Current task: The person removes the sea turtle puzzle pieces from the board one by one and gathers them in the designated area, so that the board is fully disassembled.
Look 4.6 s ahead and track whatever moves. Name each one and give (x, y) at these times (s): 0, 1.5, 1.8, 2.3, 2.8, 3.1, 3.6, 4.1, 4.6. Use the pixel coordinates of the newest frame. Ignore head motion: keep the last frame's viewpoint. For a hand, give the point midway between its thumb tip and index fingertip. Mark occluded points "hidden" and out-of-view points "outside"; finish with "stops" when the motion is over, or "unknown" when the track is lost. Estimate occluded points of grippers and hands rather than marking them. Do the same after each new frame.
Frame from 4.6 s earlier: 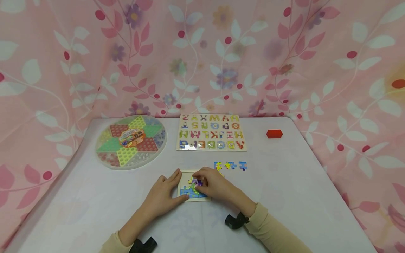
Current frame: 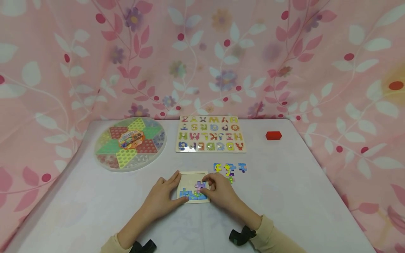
purple and blue puzzle piece: (201, 186) (201, 185) (200, 186) (200, 189) (199, 189) (200, 187) (238, 174) (244, 178) (243, 177)
right hand: (200, 188) (199, 187) (199, 188) (200, 191) (200, 191) (202, 189) (239, 179) (246, 180) (246, 179)

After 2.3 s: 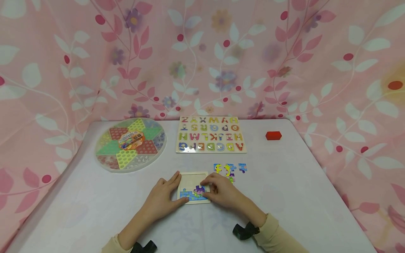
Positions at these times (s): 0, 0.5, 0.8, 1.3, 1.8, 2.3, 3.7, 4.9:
purple and blue puzzle piece: (200, 189) (199, 189) (200, 188) (239, 174) (244, 178) stops
right hand: (200, 192) (200, 191) (202, 189) (239, 179) (246, 181) (246, 179) (183, 194) (185, 199)

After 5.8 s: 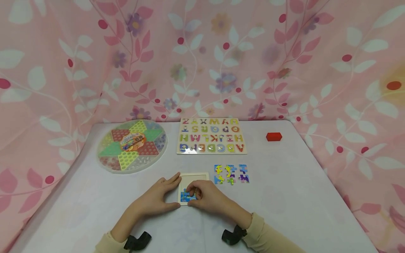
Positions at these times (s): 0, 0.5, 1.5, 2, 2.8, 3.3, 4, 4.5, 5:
blue corner puzzle piece: (185, 197) (185, 196) (192, 187) (222, 189) (219, 193) stops
right hand: (185, 201) (185, 201) (193, 189) (223, 192) (219, 196) (219, 196) (214, 193) (191, 201) (192, 203)

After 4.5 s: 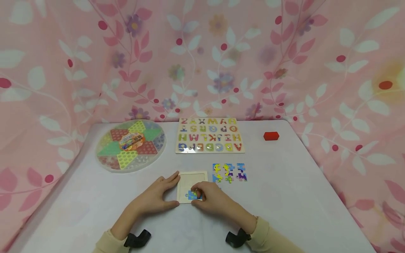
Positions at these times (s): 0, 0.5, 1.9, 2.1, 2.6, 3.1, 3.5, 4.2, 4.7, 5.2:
blue and green puzzle piece: (192, 196) (193, 196) (193, 196) (193, 196) (193, 195) (193, 194) (201, 185) (233, 190) stops
right hand: (190, 199) (190, 201) (189, 199) (189, 198) (191, 197) (192, 196) (201, 187) (232, 192) stops

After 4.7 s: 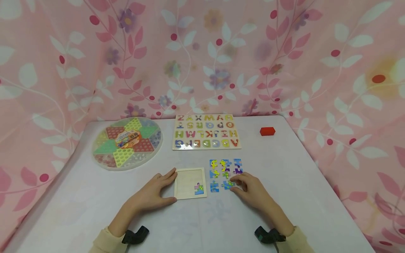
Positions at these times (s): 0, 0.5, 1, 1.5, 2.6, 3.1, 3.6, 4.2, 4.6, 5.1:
right hand: (229, 187) (228, 187) (219, 185) (199, 194) (198, 193) (198, 193) (198, 193) (197, 194) stops

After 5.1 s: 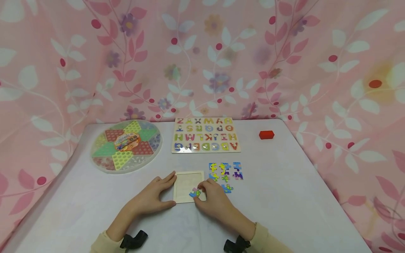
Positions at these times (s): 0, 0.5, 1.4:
pink, green and blue corner puzzle piece: (196, 193) (204, 189) hidden
right hand: (194, 196) (203, 192) unknown

